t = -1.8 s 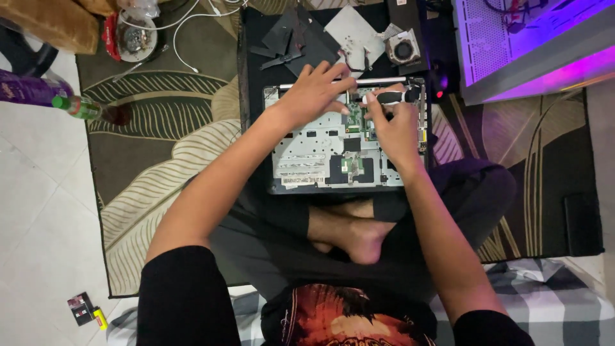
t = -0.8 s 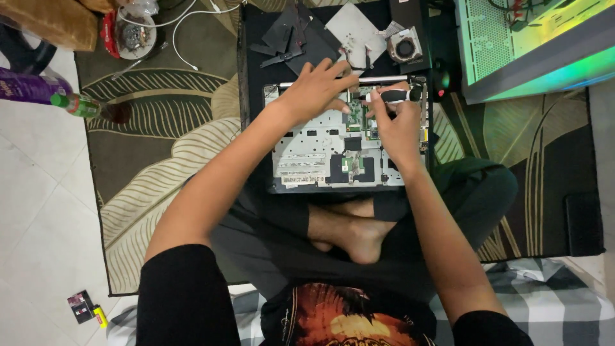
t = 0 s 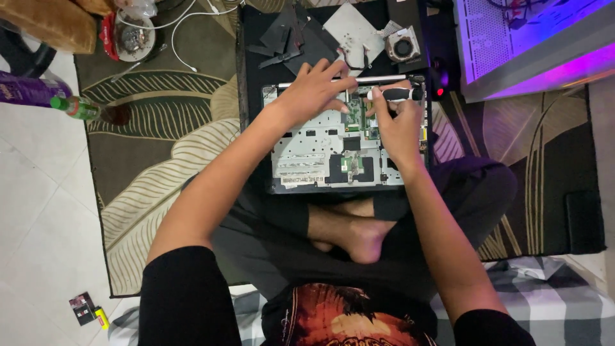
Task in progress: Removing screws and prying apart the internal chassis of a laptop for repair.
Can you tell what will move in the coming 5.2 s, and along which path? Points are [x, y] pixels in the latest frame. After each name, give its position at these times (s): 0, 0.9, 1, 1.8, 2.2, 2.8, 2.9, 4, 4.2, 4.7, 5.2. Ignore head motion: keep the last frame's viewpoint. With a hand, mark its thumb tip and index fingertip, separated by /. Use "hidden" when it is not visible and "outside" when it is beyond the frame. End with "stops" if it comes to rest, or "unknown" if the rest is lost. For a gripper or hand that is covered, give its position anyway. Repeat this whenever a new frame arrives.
black and white screwdriver: [393, 94] [387, 99] [388, 96] [484, 112] [495, 85] [468, 63] [464, 66] [444, 69] [452, 64] [449, 62] [452, 59]
left hand: [347, 108]/[351, 90] [357, 132]/[347, 99] [357, 131]/[349, 99] stops
right hand: [374, 89]/[370, 99] [371, 91]/[372, 92] [371, 93]/[371, 93] [470, 100]/[471, 94] [475, 84]/[544, 65] [455, 66]/[502, 43] [450, 67]/[494, 43] [429, 76]/[470, 49] [442, 74]/[484, 44] [439, 71]/[474, 35] [437, 69]/[477, 33]

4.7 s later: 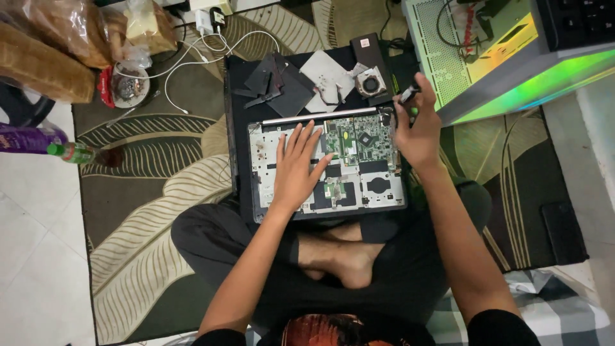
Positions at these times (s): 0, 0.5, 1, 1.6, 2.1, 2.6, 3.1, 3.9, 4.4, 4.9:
black and white screwdriver: [406, 96] [409, 94] [406, 93] [409, 93] [410, 104] [358, 138] [362, 135] [360, 137] [357, 136] [355, 141]
left hand: [334, 156]/[322, 131] [333, 156]/[322, 132] [331, 157]/[323, 130] [331, 157]/[322, 130] [332, 158]/[321, 129] [334, 159]/[330, 158] [323, 153]/[322, 152] [324, 76]/[325, 76] [312, 120]/[311, 114] [327, 166]/[304, 141]
right hand: [400, 104]/[423, 74] [398, 102]/[426, 72] [394, 106]/[421, 76] [403, 102]/[425, 75] [389, 118]/[442, 89] [351, 146]/[383, 116] [356, 144]/[387, 115] [350, 146]/[378, 117] stops

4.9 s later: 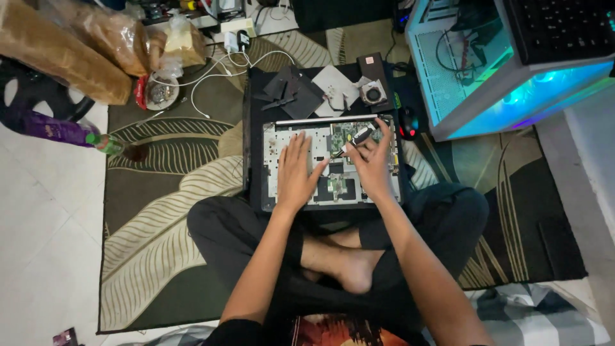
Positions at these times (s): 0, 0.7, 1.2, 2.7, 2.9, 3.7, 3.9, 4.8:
black and white screwdriver: [357, 139] [402, 140] [417, 164] hidden hidden [450, 148] [440, 119] [406, 101]
green laptop motherboard: [362, 141] [362, 141] [362, 141] [417, 118] [408, 127] hidden hidden hidden
left hand: [330, 160]/[311, 139] [328, 161]/[324, 146] stops
right hand: [350, 145]/[377, 120] [403, 136]/[412, 111] [382, 172]/[398, 158] [437, 124]/[433, 135] [418, 130]/[409, 142] [441, 145]/[481, 135] [423, 120]/[464, 108] [397, 103]/[423, 87]

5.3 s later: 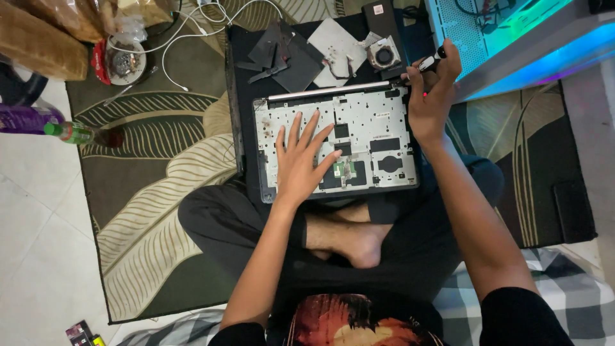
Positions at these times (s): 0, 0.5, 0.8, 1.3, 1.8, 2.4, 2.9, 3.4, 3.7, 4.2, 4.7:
black and white screwdriver: [425, 63] [426, 73] [421, 70] [415, 72] [418, 72] [417, 72] [416, 74] [415, 73] [420, 72] stops
right hand: [414, 68]/[446, 45] [409, 73]/[451, 48] [411, 78]/[443, 53] [405, 79]/[433, 55] [406, 73]/[443, 50] [407, 80]/[441, 55] [402, 75]/[437, 52] [399, 78]/[436, 55] [404, 75]/[440, 55] [408, 77]/[447, 53] [408, 77]/[443, 54]

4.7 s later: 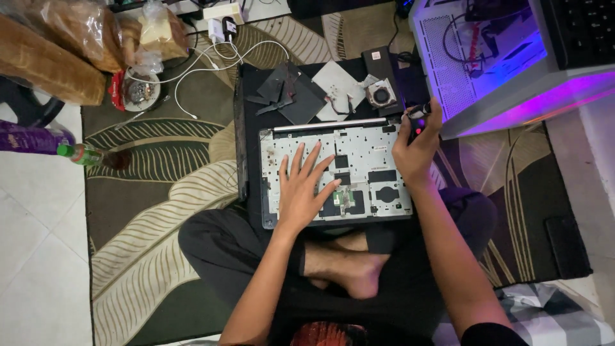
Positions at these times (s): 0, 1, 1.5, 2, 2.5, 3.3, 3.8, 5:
black and white screwdriver: [417, 111] [419, 105] [429, 103] [402, 153] [445, 162] [467, 209] [442, 182] [259, 114]
left hand: [341, 181]/[334, 158] [342, 181]/[334, 159] [339, 183]/[335, 157] [343, 181]/[345, 169] [361, 169]/[362, 165] [347, 98]/[345, 93] [325, 183]/[322, 160] [322, 182]/[312, 154]
right hand: [405, 117]/[436, 99] [409, 113]/[443, 89] [414, 110]/[451, 84] [383, 166]/[437, 126] [421, 166]/[486, 139] [452, 210]/[496, 202] [426, 179]/[477, 177] [256, 127]/[259, 98]

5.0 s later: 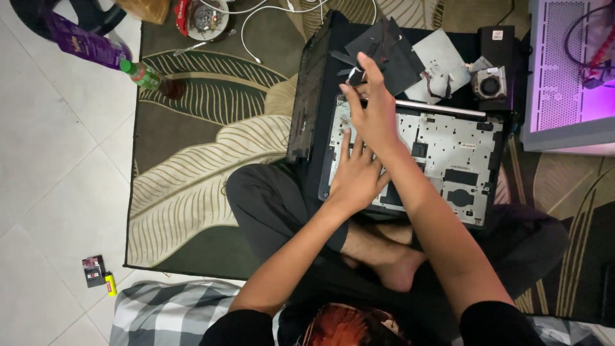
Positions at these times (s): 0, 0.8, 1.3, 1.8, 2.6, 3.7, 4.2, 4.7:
black and white screwdriver: [354, 77] [351, 85] [349, 86] [352, 85] [353, 81] [372, 76] [433, 104] [449, 144]
left hand: [398, 168]/[394, 135] [398, 170]/[395, 136] [397, 169]/[393, 138] [398, 170]/[393, 134] [397, 168]/[392, 137] [398, 170]/[392, 136] [401, 162]/[394, 131] [392, 158]/[390, 159]
right hand: [343, 90]/[362, 58] [341, 95]/[354, 64] [333, 96]/[354, 66] [336, 96]/[361, 61] [346, 95]/[360, 61] [357, 84]/[391, 52] [407, 106]/[478, 79] [427, 149]/[488, 127]

